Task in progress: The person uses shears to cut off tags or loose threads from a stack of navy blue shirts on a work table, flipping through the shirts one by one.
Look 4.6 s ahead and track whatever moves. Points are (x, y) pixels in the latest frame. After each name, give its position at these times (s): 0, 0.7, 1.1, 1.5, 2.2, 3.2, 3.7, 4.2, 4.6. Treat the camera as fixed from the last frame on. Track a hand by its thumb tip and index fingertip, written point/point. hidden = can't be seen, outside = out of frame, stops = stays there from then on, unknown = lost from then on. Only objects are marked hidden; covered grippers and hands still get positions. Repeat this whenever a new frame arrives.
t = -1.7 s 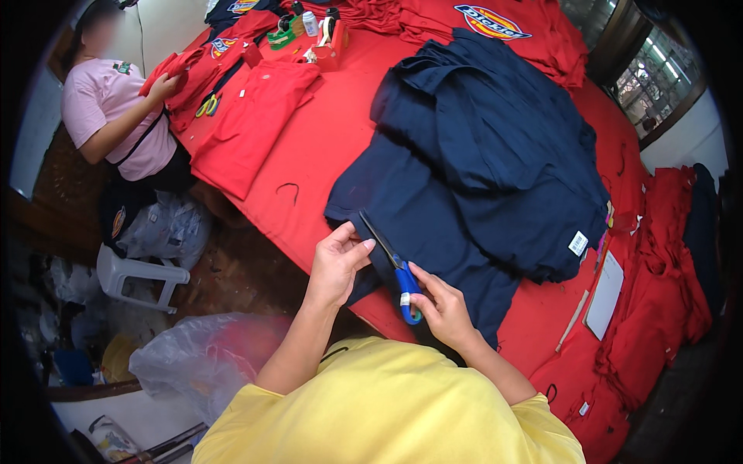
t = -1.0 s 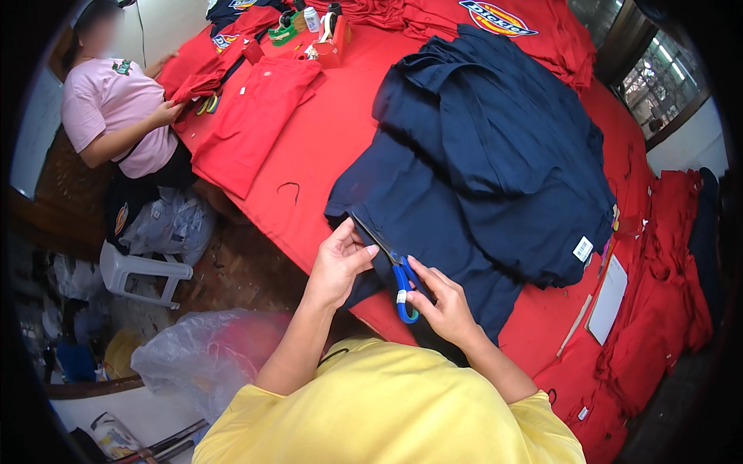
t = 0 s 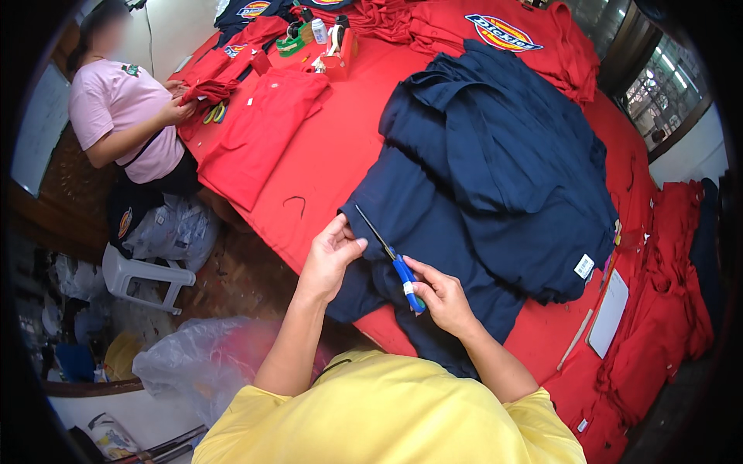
blue-handled shears: (397, 261) (388, 250) (391, 244) (388, 238) (397, 238) (405, 240) (396, 239) stops
navy blue shirt: (434, 241) (434, 238) (433, 233) (437, 229) stops
left hand: (363, 238)/(366, 215) (357, 225)/(358, 201) (354, 219)/(354, 196) (364, 227)/(366, 208) (371, 235)/(371, 215) (369, 230)/(370, 211) (379, 241)/(377, 213) (365, 225)/(365, 206) (373, 231)/(372, 207)
right hand: (410, 289)/(405, 261) (401, 278)/(401, 245) (405, 271)/(405, 238) (401, 266)/(402, 231) (415, 260)/(413, 231) (415, 268)/(415, 238) (411, 267)/(411, 233) (410, 269)/(406, 242) (407, 274)/(410, 239)

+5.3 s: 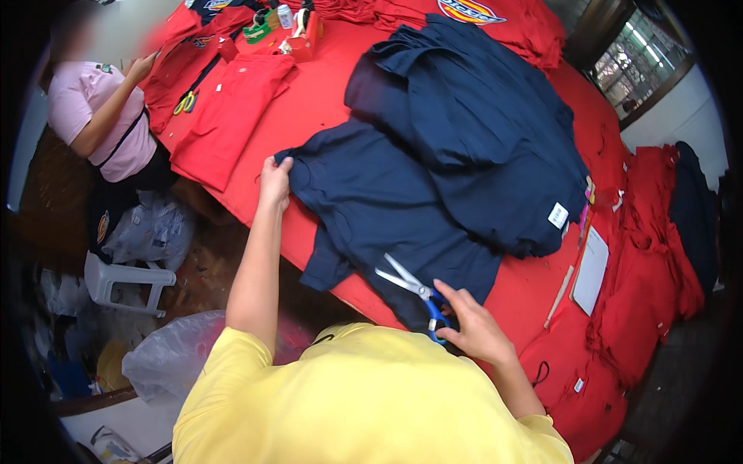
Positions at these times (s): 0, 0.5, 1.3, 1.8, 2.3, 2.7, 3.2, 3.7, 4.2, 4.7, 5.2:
blue-handled shears: (425, 293) (640, 214) (467, 253) (465, 357) (490, 351) (438, 325) (437, 332) (440, 331) (439, 331) (437, 329) (430, 322)
navy blue shirt: (392, 209) (470, 147) stops
navy blue shirt: hidden (420, 268) (420, 268) (430, 274) (429, 262) (423, 266) (434, 278) (438, 272) (437, 271) (434, 270) (425, 265)
left hand: (289, 159)/(284, 153) (369, 68)/(348, 44) (357, 264)/(336, 272) (353, 267)/(353, 284) (391, 261)/(388, 261) (393, 281)/(397, 266) (410, 302)/(412, 285) (420, 312)/(421, 287) (421, 319)/(420, 288) (419, 313)/(417, 277) (402, 298)/(405, 276)
right hand: (440, 328)/(437, 281) (618, 225)/(633, 207) (475, 281)/(478, 252) (480, 365)/(480, 345) (494, 367)/(504, 348) (439, 355)/(448, 323) (442, 362)/(454, 329) (448, 360)/(458, 328) (445, 364)/(453, 328) (445, 362)/(451, 327) (440, 354)/(445, 319)

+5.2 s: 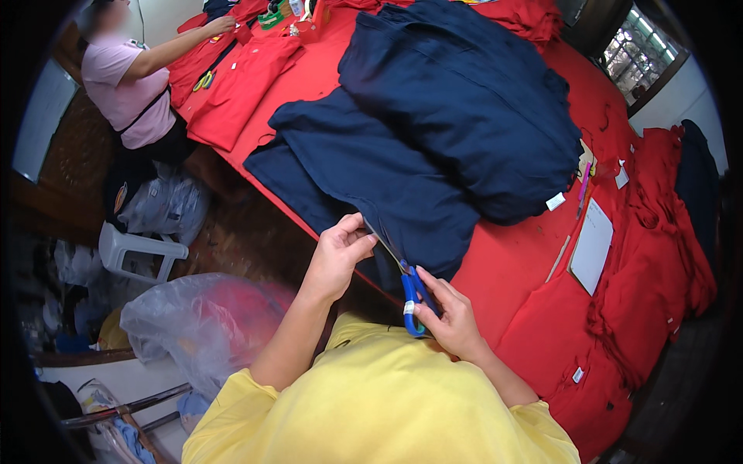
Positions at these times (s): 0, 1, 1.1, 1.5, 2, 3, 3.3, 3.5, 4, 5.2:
blue-handled shears: (405, 269) (409, 273) (405, 270) (403, 265) (392, 251) (374, 221) (373, 217) (365, 204) (355, 196) (341, 171)
navy blue shirt: (381, 183) (380, 183) (380, 183) (377, 181) (375, 177) (373, 171) (371, 169) (369, 163) (366, 156) (362, 157)
left hand: (375, 238)/(380, 217) (382, 245)/(382, 221) (383, 249)/(382, 220) (372, 234)/(375, 215) (366, 226)/(368, 200) (350, 207)/(351, 178) (340, 189)/(343, 165) (344, 191)/(348, 164) (332, 180)/(335, 156) (309, 146)/(314, 127)
right hand: (415, 306)/(421, 268) (419, 307)/(421, 273) (418, 302)/(419, 268) (414, 297)/(416, 263) (405, 284)/(407, 249) (386, 251)/(387, 219) (386, 243)/(384, 214) (380, 232)/(379, 200) (365, 227)/(369, 194) (352, 193)/(350, 167)

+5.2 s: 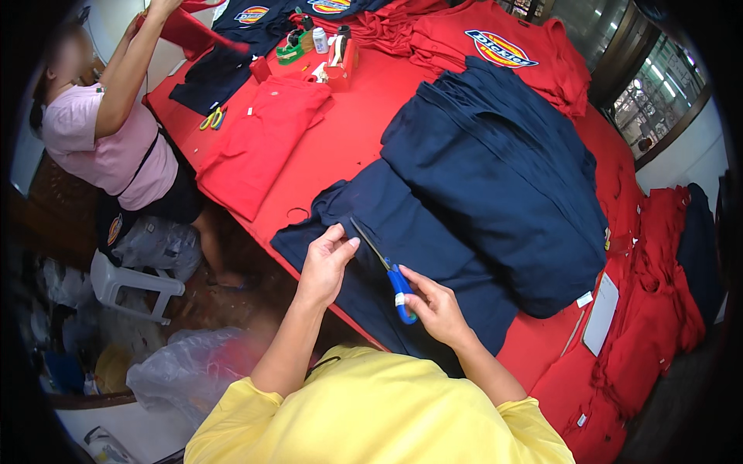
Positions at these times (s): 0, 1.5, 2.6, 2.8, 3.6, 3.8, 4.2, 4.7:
blue-handled shears: (392, 270) (381, 251) (381, 238) (382, 241) (381, 243) (401, 251) (448, 282) hidden
navy blue shirt: (412, 253) (409, 247) (413, 245) (414, 245) (411, 247) (469, 357) stops
red logo T-shirt: (261, 142) (261, 142) (261, 142) (261, 142) (261, 142) (261, 142) (257, 145) (284, 163)
left hand: (361, 245)/(363, 218) (339, 215)/(342, 201) (356, 227)/(357, 209) (350, 214)/(350, 204) (353, 219)/(355, 208) (308, 199)/(307, 205) (239, 200)/(226, 205) (329, 210)/(305, 189)
right hand: (405, 295)/(402, 266) (393, 279)/(393, 248) (396, 266)/(393, 239) (397, 268)/(394, 242) (393, 273)/(392, 245) (415, 278)/(412, 255) (467, 296)/(467, 284) (352, 231)/(346, 216)

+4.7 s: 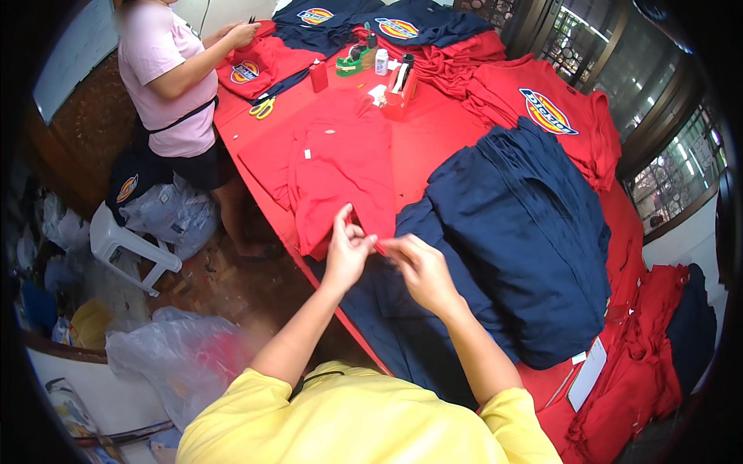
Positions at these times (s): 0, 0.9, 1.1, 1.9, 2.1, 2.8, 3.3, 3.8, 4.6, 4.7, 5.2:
red logo T-shirt: (340, 180) (439, 304) outside (636, 431) hidden outside outside outside outside outside hidden
red logo T-shirt: (267, 157) (267, 157) (267, 157) (267, 157) (267, 157) (267, 157) (315, 145) (334, 129) outside hidden outside
left hand: (367, 234)/(347, 208) (404, 154)/(403, 133) (553, 406)/(571, 388) unknown
right hand: (391, 261)/(387, 246) (455, 272)/(466, 255) (573, 446)/(584, 409) unknown

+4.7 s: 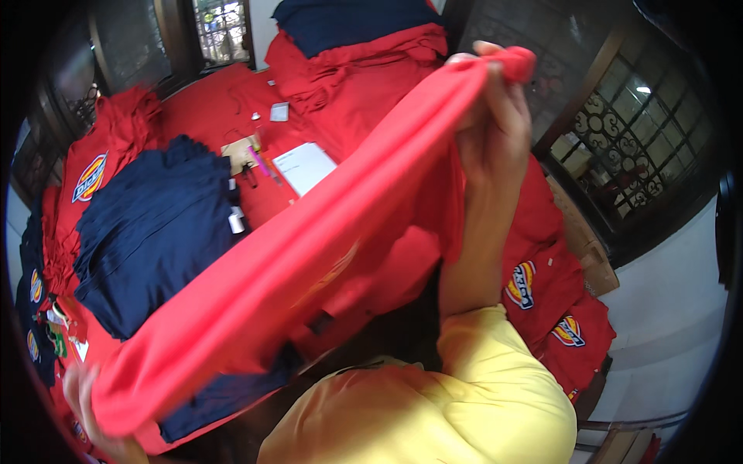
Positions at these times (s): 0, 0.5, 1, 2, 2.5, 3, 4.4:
blue-handled shears: (204, 333) (204, 333) (204, 333) (232, 286) (299, 342) (265, 381) (216, 178)
navy blue shirt: (226, 394) (226, 394) (226, 394) (226, 394) (226, 394) (148, 395) (124, 289)
red logo T-shirt: (308, 249) (511, 200) (481, 211) (423, 249) stops
left hand: (101, 401)/(89, 370) (488, 287)/(498, 258) (373, 326)/(358, 302) (204, 371)/(198, 371) (245, 448)/(242, 449) (124, 385)/(131, 389) (97, 330)/(92, 322)
right hand: (501, 73)/(483, 56) (598, 173)/(599, 166) (466, 177)/(475, 161) (265, 289)/(243, 272) (335, 341)/(311, 332) (297, 372)/(266, 367) (231, 177)/(222, 145)

